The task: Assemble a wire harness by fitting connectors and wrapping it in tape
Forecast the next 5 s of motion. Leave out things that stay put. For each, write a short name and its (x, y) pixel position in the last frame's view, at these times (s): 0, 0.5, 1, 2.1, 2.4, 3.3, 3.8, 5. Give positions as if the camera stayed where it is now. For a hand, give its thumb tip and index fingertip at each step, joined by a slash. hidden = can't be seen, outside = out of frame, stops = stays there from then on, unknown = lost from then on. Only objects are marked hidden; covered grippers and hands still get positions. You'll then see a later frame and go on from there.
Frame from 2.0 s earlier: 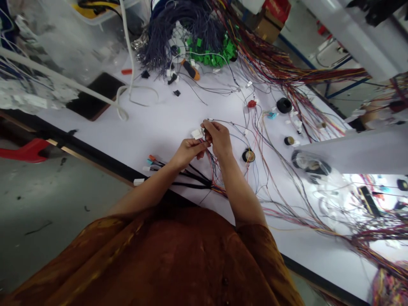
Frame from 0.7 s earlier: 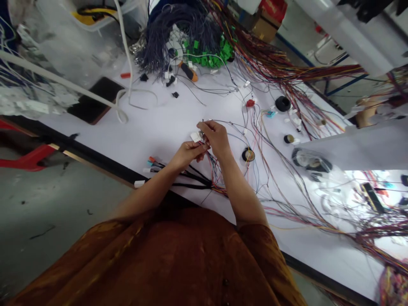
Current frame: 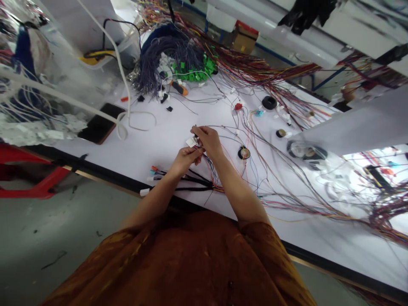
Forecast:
multicolored wire harness: (214, 182) (214, 182) (216, 183) (215, 181) (222, 185) (232, 186) (219, 181) (218, 178)
black tape roll: (244, 153) (244, 153) (244, 153) (206, 153) (195, 159) (206, 154) (221, 157) (224, 162)
left hand: (205, 149)/(201, 157) (204, 151)/(203, 153) (189, 153)/(187, 156) (196, 151)/(195, 154) (197, 148)/(197, 152) (202, 146)/(201, 152) (210, 156)/(207, 153) (214, 153)/(211, 156)
right hand: (192, 126)/(191, 133) (204, 158)/(204, 165) (214, 168)/(211, 160) (206, 142)/(207, 148) (195, 172)/(195, 164) (206, 171)/(204, 168) (226, 155)/(224, 152) (226, 162)/(226, 157)

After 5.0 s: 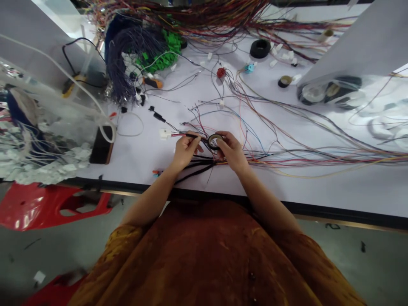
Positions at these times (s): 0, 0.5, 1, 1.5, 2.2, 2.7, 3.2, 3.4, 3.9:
multicolored wire harness: (215, 161) (215, 160) (215, 159) (214, 156) (213, 164) (210, 166) (210, 168) (209, 169) (214, 169)
black tape roll: (215, 142) (206, 141) (194, 138) (216, 140) (213, 147) (223, 137) (233, 129) stops
left hand: (201, 136)/(201, 141) (204, 136)/(204, 140) (205, 150)/(207, 147) (202, 138)/(200, 138) (205, 146)/(203, 147) (202, 148)/(202, 148) (195, 143)/(195, 153) (194, 143)/(193, 154) (197, 143)/(198, 143)
right hand: (217, 140)/(216, 135) (210, 147)/(205, 144) (198, 137)/(196, 134) (215, 137)/(211, 133) (210, 147)/(208, 147) (209, 147)/(213, 149) (200, 151)/(201, 155) (203, 151)/(202, 155) (201, 155)/(200, 155)

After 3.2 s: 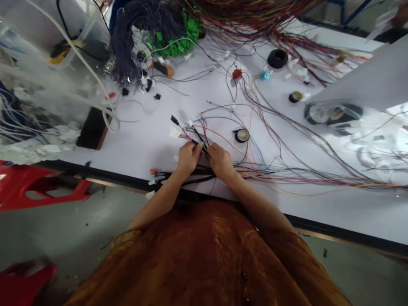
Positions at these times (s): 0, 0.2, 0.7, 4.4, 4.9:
light blue connector: (265, 76) (265, 76) (265, 76) (207, 126) (207, 127)
left hand: (203, 144)/(199, 154) (202, 144)/(199, 156) (203, 144)/(203, 144) (198, 124)/(203, 130) (192, 123)/(202, 125)

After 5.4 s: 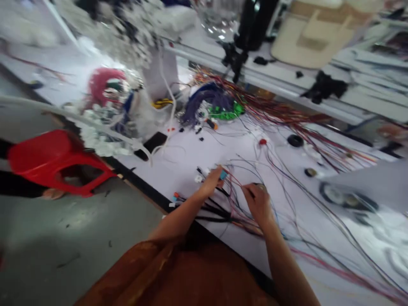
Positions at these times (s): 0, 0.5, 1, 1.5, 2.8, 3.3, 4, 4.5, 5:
light blue connector: (223, 176) (224, 175) (230, 179) (228, 176) (231, 186) (228, 180) (227, 179) (224, 181) (227, 185)
left hand: (223, 163)/(228, 176) (224, 164)/(229, 174) (228, 171)/(236, 173) (227, 170)/(229, 173) (235, 177)/(232, 187) (229, 171)/(233, 178) (228, 172)/(231, 176) (227, 172)/(227, 181) (231, 177)/(230, 184)
right hand: (245, 189)/(244, 194) (268, 203)/(268, 207) (237, 187)/(236, 186) (244, 190)/(241, 197) (269, 173)/(266, 174) (244, 195)/(236, 194) (249, 216)/(244, 211) (236, 186)/(234, 188) (236, 192)/(235, 193)

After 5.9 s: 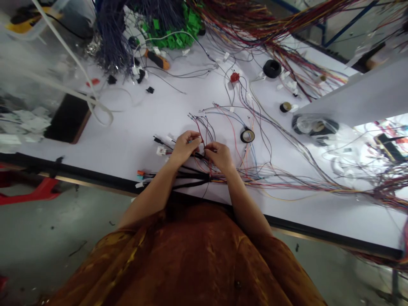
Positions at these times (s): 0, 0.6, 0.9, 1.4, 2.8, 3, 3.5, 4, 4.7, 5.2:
light blue connector: hidden hidden hidden (196, 144) (192, 136) (192, 135) (194, 137) (181, 138) (184, 141) (184, 141)
left hand: (202, 139)/(200, 137) (202, 140)/(201, 139) (202, 139)/(200, 142) (207, 145)/(207, 145) (189, 124)/(196, 128) (190, 125)/(195, 129) (194, 130)/(199, 135) (180, 122)/(185, 132) (183, 123)/(187, 135) (184, 124)/(187, 135)
right hand: (206, 151)/(205, 151) (208, 151)/(206, 152) (209, 149)/(210, 150) (207, 155)/(205, 152) (206, 142)/(207, 147) (205, 142)/(205, 147) (202, 142)/(202, 147) (221, 142)/(218, 144) (219, 153)/(218, 155) (229, 149)/(235, 148)

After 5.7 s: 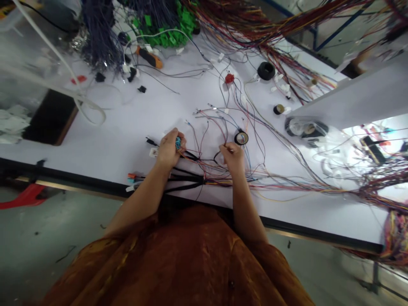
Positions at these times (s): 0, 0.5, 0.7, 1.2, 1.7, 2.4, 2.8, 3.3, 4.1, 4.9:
light blue connector: (178, 143) (177, 139) (178, 138) (180, 138) (181, 139) (179, 139) (179, 138) (184, 140) (187, 141) (172, 141)
left hand: (178, 126)/(180, 136) (177, 129)/(180, 133) (177, 131)/(181, 132) (178, 130)/(182, 133) (177, 130)/(184, 133) (176, 129)/(181, 133) (177, 126)/(182, 133) (181, 129)/(186, 136) (187, 132)/(190, 139) (166, 119)/(174, 136)
right hand: (219, 146)/(221, 152) (203, 137)/(201, 138) (191, 145)/(193, 148) (191, 142)/(191, 147) (192, 144)/(190, 148) (187, 143)/(186, 140) (191, 145)/(191, 150) (191, 144)/(190, 150) (192, 146)/(191, 152) (219, 144)/(215, 146)

